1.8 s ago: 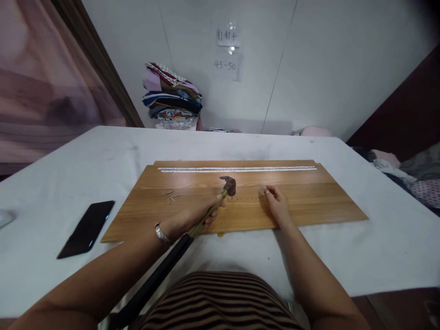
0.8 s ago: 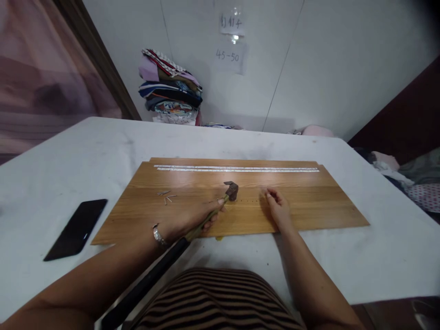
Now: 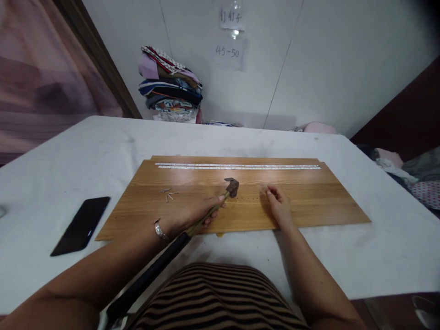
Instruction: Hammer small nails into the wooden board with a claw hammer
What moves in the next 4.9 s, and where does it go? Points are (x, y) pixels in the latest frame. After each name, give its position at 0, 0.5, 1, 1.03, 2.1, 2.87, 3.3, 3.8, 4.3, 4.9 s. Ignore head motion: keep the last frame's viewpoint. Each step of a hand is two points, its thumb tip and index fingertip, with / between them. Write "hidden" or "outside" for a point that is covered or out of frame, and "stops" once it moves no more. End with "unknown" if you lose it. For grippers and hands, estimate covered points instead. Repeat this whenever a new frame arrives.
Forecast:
claw hammer with black grip: (190, 232) (191, 232) (191, 232) (191, 231) (189, 231) (189, 231) (190, 230) (189, 231) (189, 229) (212, 153)
left hand: (224, 195)/(223, 208) (226, 195)/(225, 208) (225, 195)/(224, 208) (226, 195)/(224, 208) (224, 195)/(224, 207) (223, 195)/(224, 207) (224, 195)/(224, 208) (223, 195)/(224, 207) (225, 193)/(224, 207) (207, 102)/(209, 119)

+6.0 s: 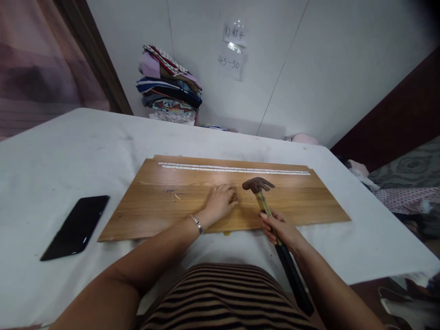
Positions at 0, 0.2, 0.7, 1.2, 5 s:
left hand: (237, 202)/(236, 199) (233, 202)/(233, 199) (221, 211)/(219, 214) stops
right hand: (261, 213)/(260, 216) (257, 215)/(261, 218) (253, 216)/(256, 223) (252, 215)/(257, 220) unknown

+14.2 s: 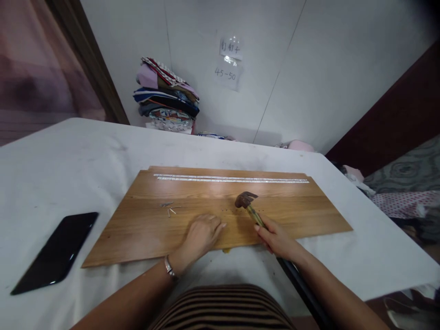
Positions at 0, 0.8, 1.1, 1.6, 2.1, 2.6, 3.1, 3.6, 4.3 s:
left hand: (223, 223)/(217, 230) (219, 223)/(218, 229) (219, 224)/(219, 229) (219, 224)/(219, 228) (219, 223)/(219, 227) (220, 224)/(219, 228) (223, 224)/(218, 230) (220, 222)/(220, 226) (213, 224)/(221, 223)

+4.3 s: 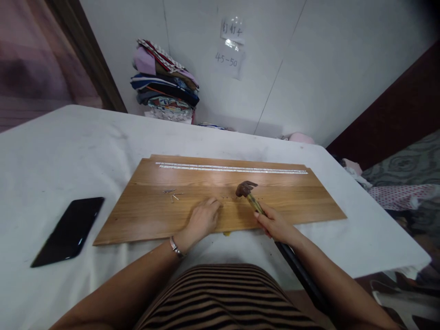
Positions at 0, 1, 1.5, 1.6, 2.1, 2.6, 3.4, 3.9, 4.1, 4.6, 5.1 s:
left hand: (213, 211)/(221, 210) (220, 208)/(221, 211) stops

